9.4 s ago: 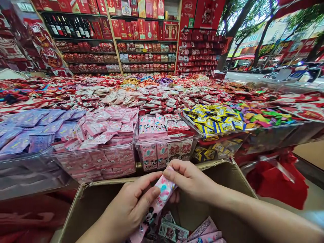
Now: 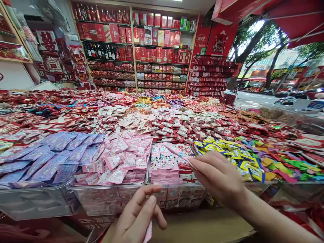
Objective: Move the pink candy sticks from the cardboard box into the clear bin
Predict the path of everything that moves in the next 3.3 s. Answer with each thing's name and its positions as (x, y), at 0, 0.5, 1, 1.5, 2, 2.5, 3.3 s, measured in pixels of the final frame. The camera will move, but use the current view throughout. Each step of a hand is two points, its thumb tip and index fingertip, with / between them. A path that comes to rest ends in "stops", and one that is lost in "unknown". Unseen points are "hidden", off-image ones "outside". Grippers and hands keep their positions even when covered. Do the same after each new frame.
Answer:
pink cartoon candy stick: (178, 153) (154, 154) hidden hidden hidden hidden hidden
pink cartoon candy stick: (148, 233) (152, 214) (155, 197) (158, 184) (176, 180) (182, 184) (169, 146)
right hand: (195, 173)/(187, 165) (153, 165)/(156, 163) (150, 183)/(148, 173) (164, 193)/(161, 185) (194, 167)/(193, 158) (192, 174)/(200, 147) (170, 143)/(174, 133)

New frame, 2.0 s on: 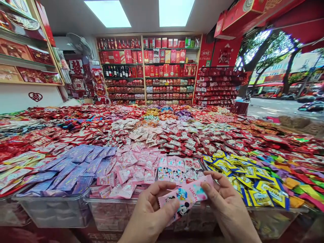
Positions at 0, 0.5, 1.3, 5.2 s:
pink cartoon candy stick: (186, 196) (193, 201) (179, 160) (176, 166)
left hand: (181, 198)/(174, 185) (194, 209)/(188, 192) (196, 219)/(190, 197) unknown
right hand: (202, 185)/(203, 174) (201, 193)/(209, 163) (179, 158)/(182, 147) unknown

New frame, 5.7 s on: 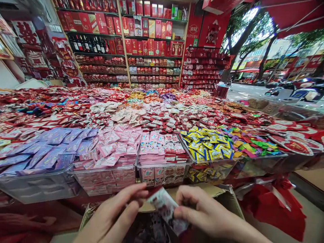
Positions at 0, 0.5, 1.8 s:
red and white candy packet: (167, 210) (164, 186) (166, 149)
right hand: (176, 218)/(183, 218) (168, 196)/(172, 194) (163, 144)/(164, 145)

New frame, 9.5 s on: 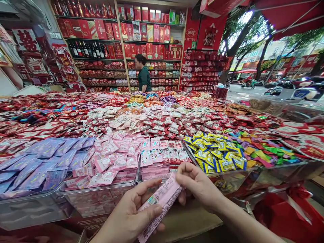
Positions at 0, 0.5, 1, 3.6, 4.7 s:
pink cartoon candy stick: (159, 206) (161, 203) (166, 196) (156, 149) (156, 149)
pink cartoon candy stick: hidden hidden hidden (192, 242) (186, 205)
left hand: (166, 206)/(165, 182) (162, 195)/(165, 187) (169, 200)/(173, 194) (170, 210)/(176, 208) unknown
right hand: (174, 178)/(179, 180) (183, 193)/(173, 170) (174, 164)/(178, 171) outside (209, 234)/(198, 208)

